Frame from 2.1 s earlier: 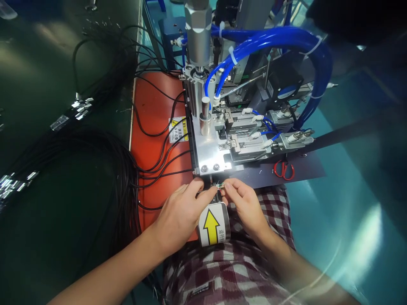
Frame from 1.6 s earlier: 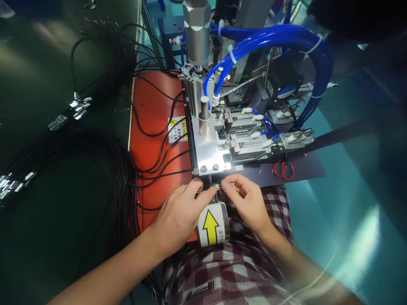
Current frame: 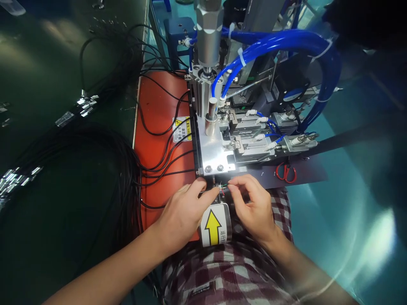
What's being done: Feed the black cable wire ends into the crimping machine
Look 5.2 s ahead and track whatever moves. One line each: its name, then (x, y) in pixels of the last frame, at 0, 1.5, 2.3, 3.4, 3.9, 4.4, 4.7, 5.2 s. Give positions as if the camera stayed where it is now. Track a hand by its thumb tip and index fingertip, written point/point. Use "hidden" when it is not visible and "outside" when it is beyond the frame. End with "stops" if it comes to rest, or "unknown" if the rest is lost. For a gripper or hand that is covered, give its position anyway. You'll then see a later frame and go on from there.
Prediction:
right hand: (232, 187)/(229, 186) (230, 188)/(228, 192) (229, 184)/(229, 188) (223, 183)/(222, 187) (225, 183)/(224, 189) (227, 185)/(227, 193) (226, 192)/(224, 198) (230, 188)/(227, 195)

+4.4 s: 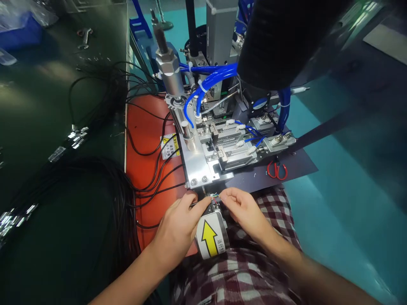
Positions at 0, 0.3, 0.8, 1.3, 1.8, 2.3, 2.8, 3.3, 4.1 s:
left hand: (201, 209)/(210, 198) (200, 209)/(210, 197) (199, 208)/(210, 197) (199, 208)/(208, 199) (193, 211)/(206, 199) (194, 212)/(207, 198) (194, 214)/(208, 199) (196, 213)/(209, 199) (178, 239)/(177, 212)

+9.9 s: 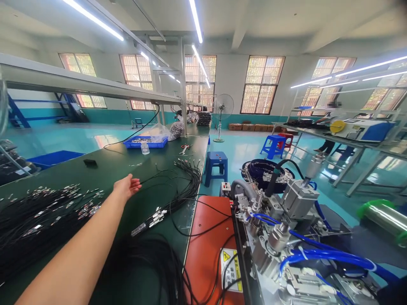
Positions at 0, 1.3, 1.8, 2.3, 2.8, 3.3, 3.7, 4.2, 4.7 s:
black cable with stripped wire ends: hidden hidden (164, 258) outside outside outside outside outside outside
bundle of long black cables: (149, 252) (149, 252) (149, 252) (149, 252) (149, 252) (149, 252) (163, 254) (180, 253) (187, 253)
black cable with crimped connector: (159, 175) (146, 184) hidden hidden hidden hidden hidden hidden hidden
left hand: (156, 173)/(154, 171) (144, 209)/(141, 208) (159, 258)/(163, 262) outside outside outside (184, 304)/outside (208, 293)/(202, 302) outside

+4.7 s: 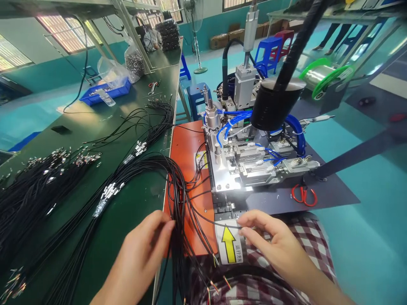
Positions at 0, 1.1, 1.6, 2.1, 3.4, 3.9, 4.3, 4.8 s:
black cable with stripped wire ends: (200, 215) (207, 218) (207, 220) (208, 220) (211, 221) (211, 215) (205, 211) (204, 210)
left hand: (178, 228)/(174, 236) (237, 217)/(238, 214) (237, 216)/(236, 223) (237, 219)/(236, 225) (238, 224)/(243, 223) (235, 217)/(236, 213) (225, 214)/(233, 209) (223, 209)/(231, 207)
right hand: (242, 228)/(237, 227) (240, 215)/(242, 223) (240, 221)/(241, 228) (240, 218)/(242, 225) (241, 218)/(245, 228) (243, 210)/(248, 218) (239, 202)/(243, 210) (236, 201)/(241, 209)

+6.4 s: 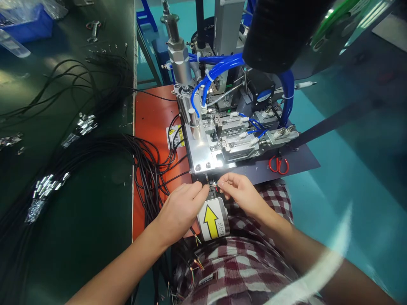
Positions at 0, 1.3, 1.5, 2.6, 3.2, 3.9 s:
left hand: (203, 195)/(208, 190) (202, 198)/(207, 187) (202, 197)/(207, 188) (204, 198)/(209, 188) (193, 201)/(205, 190) (200, 199)/(211, 187)

